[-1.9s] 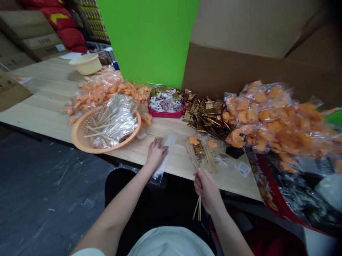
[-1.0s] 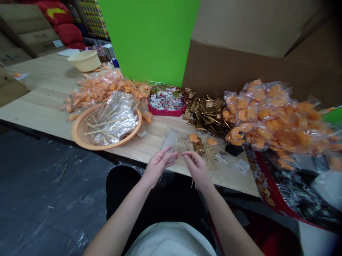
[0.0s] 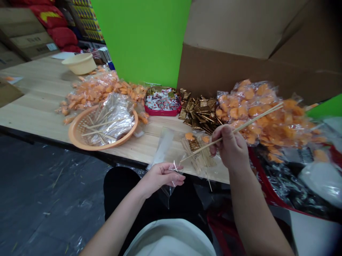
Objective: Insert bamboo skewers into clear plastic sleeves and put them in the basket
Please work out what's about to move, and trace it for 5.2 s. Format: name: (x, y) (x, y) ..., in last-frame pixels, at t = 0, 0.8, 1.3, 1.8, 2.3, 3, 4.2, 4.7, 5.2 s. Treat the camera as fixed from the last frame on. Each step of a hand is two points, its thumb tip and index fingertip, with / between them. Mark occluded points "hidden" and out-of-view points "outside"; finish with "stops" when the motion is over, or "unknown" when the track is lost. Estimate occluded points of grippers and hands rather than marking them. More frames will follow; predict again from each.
clear plastic sleeve: (169, 186) (170, 187) (169, 186) (160, 186) (162, 177) (191, 207) (169, 199) (167, 191) (173, 183)
bunch of bamboo skewers: (231, 133) (188, 162) (184, 160) (175, 151) (173, 147) (217, 182) (183, 167) (168, 188) (171, 184)
single bamboo skewer: hidden hidden hidden (200, 152) (206, 173) (200, 188) (185, 172) hidden hidden
left hand: (181, 175)/(182, 168) (184, 174)/(188, 170) (183, 171)/(185, 167) (169, 166)/(172, 164) (170, 162)/(172, 159) (206, 195)/(211, 198) (185, 182)/(189, 178) (184, 173)/(186, 169) (180, 166)/(180, 164)
right hand: (226, 127)/(217, 138) (189, 150)/(182, 145) (190, 152)/(189, 155) (226, 142)/(222, 145) (219, 181)/(222, 182) (205, 217)/(203, 215) (200, 155)/(198, 154) (191, 165)/(188, 152) (188, 166)/(185, 170)

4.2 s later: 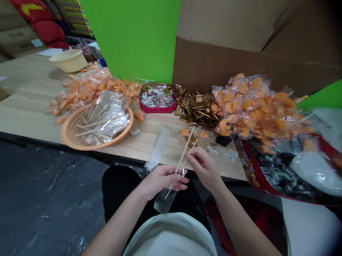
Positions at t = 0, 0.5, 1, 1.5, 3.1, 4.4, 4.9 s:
clear plastic sleeve: (167, 193) (165, 187) (171, 178) (174, 174) (177, 195) hidden (86, 118)
bunch of bamboo skewers: (180, 162) (166, 184) (169, 179) hidden (178, 195) hidden (85, 118)
left hand: (182, 176)/(186, 173) (180, 168)/(183, 164) (177, 161)/(176, 160) (178, 162)/(182, 160) (178, 166)/(179, 163) unknown
right hand: (196, 149)/(194, 148) (187, 159)/(184, 147) (184, 161)/(182, 165) (183, 165)/(178, 157) (186, 170)/(183, 164) (206, 155)/(204, 155) (206, 158)/(207, 160)

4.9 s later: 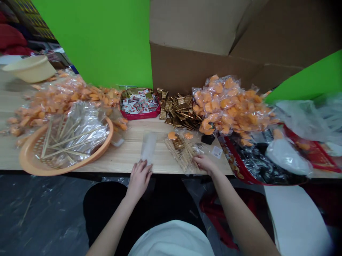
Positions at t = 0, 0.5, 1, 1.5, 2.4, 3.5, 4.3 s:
clear plastic sleeve: (148, 153) (148, 153) (145, 156) (146, 148) (149, 152) (155, 188) (150, 208)
bunch of bamboo skewers: (190, 156) (167, 179) (168, 150) (165, 144) (164, 149) (198, 135) (149, 206)
left hand: (150, 172)/(153, 166) (171, 177)/(174, 176) (148, 155)/(150, 150) (150, 153)/(153, 149) (154, 147)/(151, 143) (166, 175)/(168, 165) (168, 177)/(172, 169)
right hand: (193, 160)/(195, 162) (169, 193)/(170, 194) (169, 153)/(168, 157) (160, 146)/(160, 150) (159, 156)/(161, 160) (192, 134)/(185, 142) (164, 169)/(157, 149)

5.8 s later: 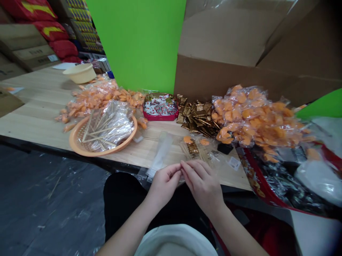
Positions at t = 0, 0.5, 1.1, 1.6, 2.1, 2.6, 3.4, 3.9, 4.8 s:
clear plastic sleeve: (179, 181) (181, 179) (177, 185) (177, 208) (174, 199) (147, 186) (94, 127) (94, 127) hidden
bunch of bamboo skewers: hidden hidden (179, 186) (177, 209) (175, 200) (144, 189) (93, 127) (93, 127) hidden
bunch of bamboo skewers: hidden hidden hidden hidden hidden (198, 161) (202, 169) (186, 181) (191, 157)
left hand: (183, 172)/(190, 164) (183, 172)/(189, 168) (180, 164)/(183, 163) (181, 169)/(181, 168) (184, 170)/(185, 173) (157, 167)/(157, 164) (175, 172)/(177, 171) (173, 169)/(174, 167) (149, 147)/(147, 145)
right hand: (185, 172)/(180, 163) (192, 166)/(187, 163) (213, 188)/(210, 180) (189, 172)/(187, 171) (193, 172)/(185, 170) (199, 164)/(197, 163) (202, 179)/(203, 183) (191, 166)/(188, 172) (190, 155)/(188, 157)

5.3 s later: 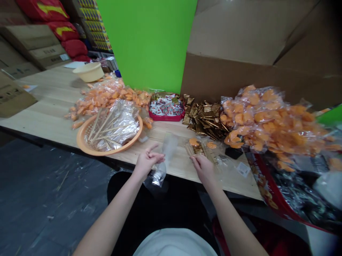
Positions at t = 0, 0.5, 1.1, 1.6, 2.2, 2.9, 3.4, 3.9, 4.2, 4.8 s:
clear plastic sleeve: (158, 165) (170, 192) (178, 197) (185, 188) (187, 191) (190, 194) (191, 206) (192, 214) (189, 212) (169, 202)
bunch of bamboo skewers: (192, 156) (213, 154) (180, 187) (181, 193) (183, 195) (186, 196) (188, 204) (189, 215) (186, 211) (164, 211)
left hand: (164, 155)/(158, 145) (186, 183)/(182, 175) (193, 187)/(188, 179) (189, 183)/(187, 174) (189, 180)/(193, 186) (190, 177)/(193, 177) (192, 172)/(193, 171) (192, 179)/(192, 174) (194, 183)/(194, 177) (175, 183)/(176, 178)
right hand: (194, 157)/(194, 162) (216, 147)/(210, 150) (199, 165)/(198, 145) (190, 170)/(192, 174) (193, 180)/(188, 175) (222, 175)/(218, 175) (215, 194)/(209, 187) (201, 183)/(192, 181) (201, 183)/(190, 176) (207, 171)/(203, 171)

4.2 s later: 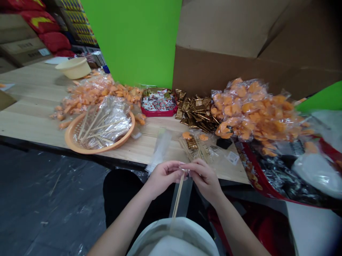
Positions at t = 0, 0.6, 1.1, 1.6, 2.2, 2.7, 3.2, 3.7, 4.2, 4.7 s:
clear plastic sleeve: (181, 198) (163, 192) (100, 123) (100, 123) hidden hidden hidden hidden hidden hidden
bunch of bamboo skewers: (178, 198) (159, 200) (99, 124) (99, 124) hidden hidden hidden hidden hidden hidden
clear plastic sleeve: hidden (162, 149) (162, 149) (162, 149) (162, 149) (160, 147) (163, 144) (162, 177) (168, 185) (166, 184)
bunch of bamboo skewers: hidden hidden (199, 157) (203, 158) (183, 169) (184, 155) (178, 154) (188, 151) (202, 148) (187, 155)
left hand: (185, 171)/(186, 166) (168, 174)/(170, 169) (142, 145)/(143, 139) (161, 163)/(164, 160) (190, 177)/(191, 178) (163, 149)/(166, 147) (165, 161)/(168, 155) (169, 159)/(169, 152) (181, 172)/(180, 163) (182, 170)/(181, 164)
right hand: (191, 171)/(181, 165) (198, 160)/(194, 161) (204, 159)/(203, 160) (206, 163)/(206, 165) (187, 184)/(188, 184) (185, 153)/(184, 160) (169, 146)/(169, 152) (181, 165)/(176, 169) (203, 137)/(197, 149) (209, 141)/(203, 127)

